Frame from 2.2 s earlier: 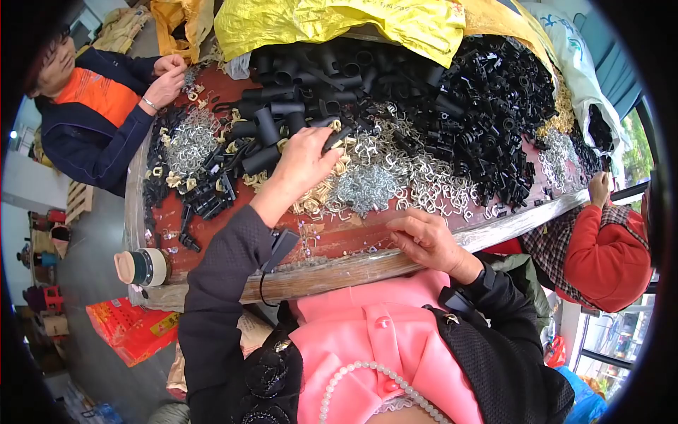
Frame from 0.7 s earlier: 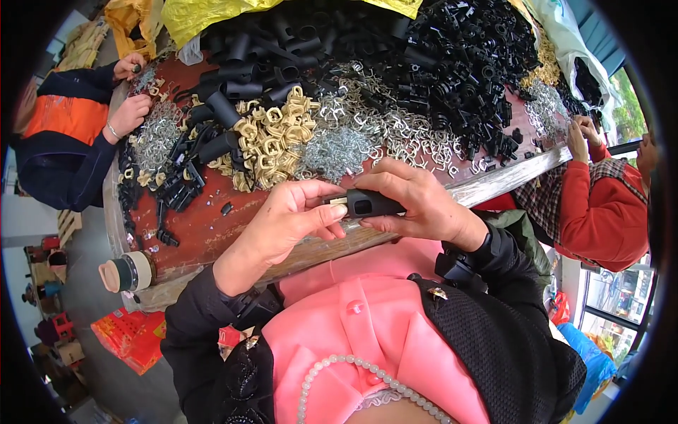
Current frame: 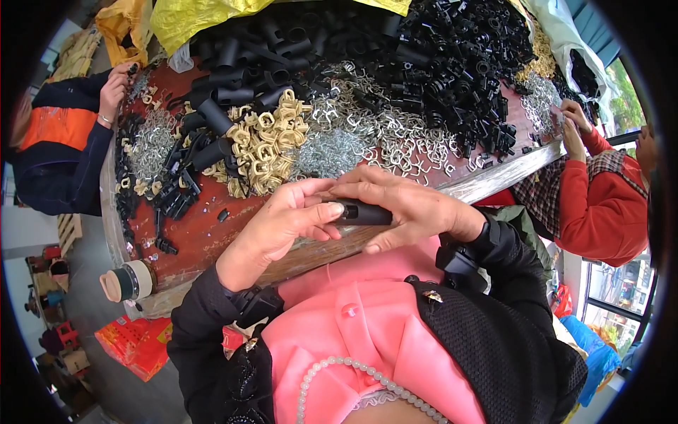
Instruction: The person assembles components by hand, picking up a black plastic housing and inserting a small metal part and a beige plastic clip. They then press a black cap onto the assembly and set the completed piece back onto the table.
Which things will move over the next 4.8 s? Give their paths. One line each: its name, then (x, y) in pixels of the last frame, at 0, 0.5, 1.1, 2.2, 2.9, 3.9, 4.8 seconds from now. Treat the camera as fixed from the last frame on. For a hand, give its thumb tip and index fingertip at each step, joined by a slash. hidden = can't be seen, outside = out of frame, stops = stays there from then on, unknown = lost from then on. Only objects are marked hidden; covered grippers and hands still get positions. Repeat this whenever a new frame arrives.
black plastic tube housing: (362, 213) (371, 213) (387, 204) hidden hidden hidden hidden
left hand: (339, 204)/(343, 187) (353, 230)/(356, 175) (327, 171)/(333, 151) (310, 206)/(311, 196) (286, 202)/(283, 194) (338, 175)/(335, 171) (337, 201)/(337, 190)
right hand: (371, 253)/(340, 191) (392, 259)/(333, 203) (386, 222)/(364, 202) (357, 168)/(352, 160) (365, 171)/(364, 164) (344, 164)/(340, 162) (347, 193)/(346, 189)

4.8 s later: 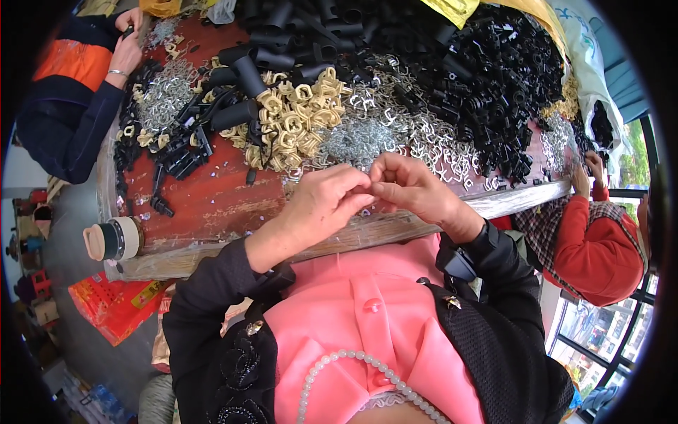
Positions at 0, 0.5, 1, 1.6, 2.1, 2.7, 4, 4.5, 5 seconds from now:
black plastic inner body: hidden hidden hidden (262, 179) (364, 184) (385, 187) (359, 184) (370, 183) (390, 178)
U-shaped metal hook: hidden hidden hidden hidden hidden hidden hidden (445, 150) (407, 170)
left hand: (364, 194)/(366, 182) (382, 185)/(377, 183) (223, 158)/(210, 150) (251, 181)/(259, 176) (367, 201)/(370, 177) (374, 188)/(392, 183) (351, 186)/(358, 182) (359, 186)/(367, 182) (377, 177)/(382, 174)
right hand: (375, 187)/(374, 183) (394, 181)/(387, 180) (399, 183)/(399, 188) (392, 201)/(392, 206) (396, 206)/(393, 203) (393, 203)/(393, 198) (427, 181)/(443, 166) (446, 154)/(448, 151) (412, 175)/(410, 176)

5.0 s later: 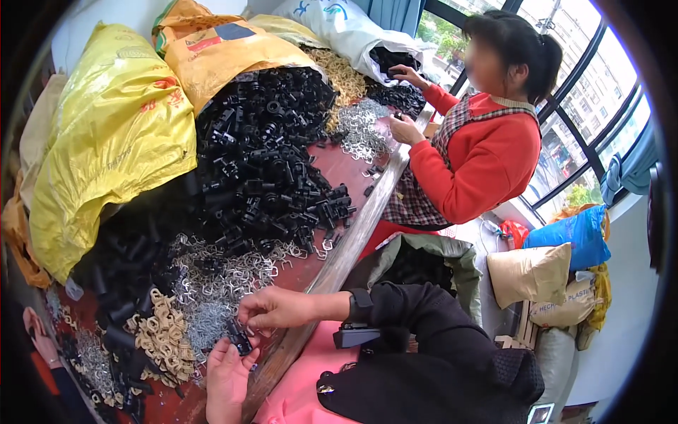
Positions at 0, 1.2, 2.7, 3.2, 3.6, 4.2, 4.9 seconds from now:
black plastic inner body: (239, 337) (225, 338) (230, 353) (238, 346) (242, 348) (248, 350) (243, 357)
U-shaped metal hook: (244, 322) (243, 332) (239, 350) (244, 342) hidden hidden hidden
left hand: (230, 346)/(236, 336) (218, 349)/(225, 335) (222, 362)/(233, 348) (232, 357)/(240, 342) (237, 358)/(245, 342) (242, 353)/(253, 341) (243, 363)/(251, 352)
right hand: (249, 322)/(249, 323) (248, 329)/(255, 333) (246, 349)/(244, 348) (245, 340)/(250, 340) (251, 350)/(251, 343) (258, 348)/(253, 350) (250, 365)/(245, 349)

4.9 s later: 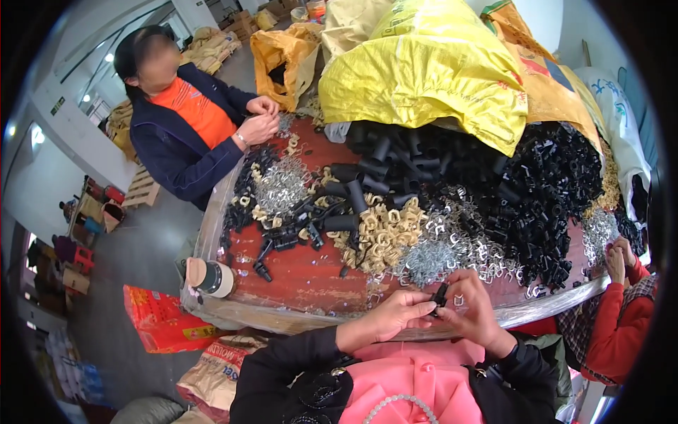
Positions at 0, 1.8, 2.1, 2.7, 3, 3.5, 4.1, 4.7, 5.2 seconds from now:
black plastic inner body: (439, 299) (431, 294) (428, 292) (424, 329) (440, 320) (414, 291) (427, 286) (424, 278) (385, 241)
beige plastic clip: hidden (443, 290) (455, 290) (434, 328) (431, 326) (412, 294) (424, 291) (422, 282) (385, 246)
left hand: (430, 303)/(440, 303) (422, 302)/(435, 291) (420, 291)/(428, 292) (429, 317)/(429, 327) (431, 320)/(433, 328) (407, 291)/(417, 290) (418, 287)/(427, 286) (416, 279)/(426, 280) (380, 248)/(390, 246)
right hand: (441, 308)/(453, 296) (442, 303)/(436, 287) (454, 302)/(454, 284) (439, 335)/(433, 317) (441, 335)/(436, 310) (479, 286)/(482, 283) (474, 293)/(478, 290) (473, 263)/(475, 261) (460, 204)/(465, 198)

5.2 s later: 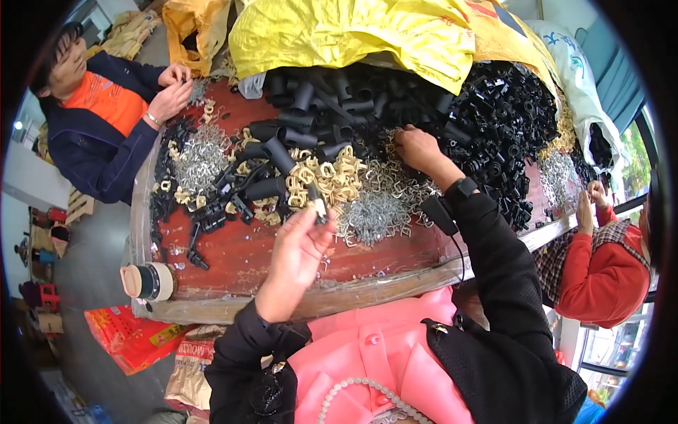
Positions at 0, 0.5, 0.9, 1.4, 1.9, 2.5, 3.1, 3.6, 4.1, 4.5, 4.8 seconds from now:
black plastic inner body: (318, 204) (344, 214) (372, 227) (377, 237) (368, 241) (342, 269) (366, 232) (363, 248) (358, 254) (360, 250) (365, 250)
beige plastic clip: (319, 209) (344, 219) (370, 234) (371, 240) (363, 251) (337, 274) (358, 238) (355, 249) (361, 255) hidden hidden
black plastic tube housing: (457, 134) (457, 134) (457, 134) (457, 134) (457, 134) (459, 134) (405, 226) (407, 243) (392, 253) stops
black plastic loop lever: hidden hidden hidden hidden hidden hidden (393, 199) (388, 216) (375, 226) (372, 225) hidden
small metal clip: hidden (406, 151) (380, 227) hidden hidden hidden hidden hidden hidden hidden hidden
left hand: (313, 213)/(325, 208) (336, 218)/(346, 214) (364, 232)/(371, 228) (367, 241)/(377, 239) (343, 243)/(360, 246) (333, 271)/(339, 253) (352, 239)/(358, 223) (355, 250)/(363, 236) (362, 255)/(365, 242) (364, 250)/(369, 241) (365, 247)/(369, 236)
right hand: (399, 149)/(403, 143) (408, 154)/(412, 150) (381, 213)/(385, 213) (379, 238)/(387, 232) (378, 255)/(382, 244) (456, 148)/(464, 134) (418, 204)/(399, 194) (414, 212)/(385, 219) (404, 226)/(380, 228) (402, 223)/(376, 233) (405, 230)/(399, 199)

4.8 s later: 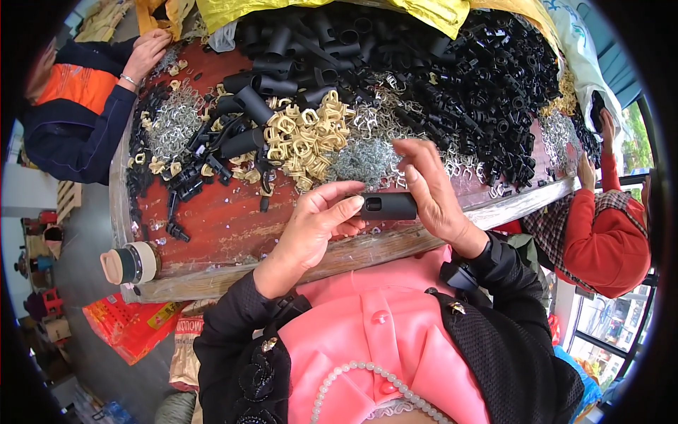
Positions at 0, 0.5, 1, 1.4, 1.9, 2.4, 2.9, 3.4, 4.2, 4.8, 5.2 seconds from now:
black plastic inner body: (359, 203) (368, 201) (380, 199) (381, 199) (388, 198) hidden hidden hidden hidden hidden hidden
black plastic tube housing: (388, 207) (407, 220) (406, 205) (410, 206) (418, 207) (403, 228) (418, 231) (412, 232) (440, 241) hidden hidden
left hand: (359, 199)/(363, 187) (377, 210)/(370, 179) (384, 222)/(370, 171) (384, 220)/(373, 177) (388, 216)/(376, 178) (383, 156)/(392, 141) (402, 186)/(408, 157) (384, 184)/(394, 164) (400, 190)/(401, 150) (442, 153)/(447, 135) (436, 158)/(435, 139)
right hand: (405, 178)/(396, 144) (413, 270)/(358, 198) (420, 238)/(368, 179) (416, 226)/(376, 184) (429, 219)/(379, 186) (402, 239)/(371, 212) (388, 248)/(374, 225) (371, 245)/(361, 231) (386, 268)/(378, 240) (504, 282)/(512, 266) (481, 243)/(485, 223)

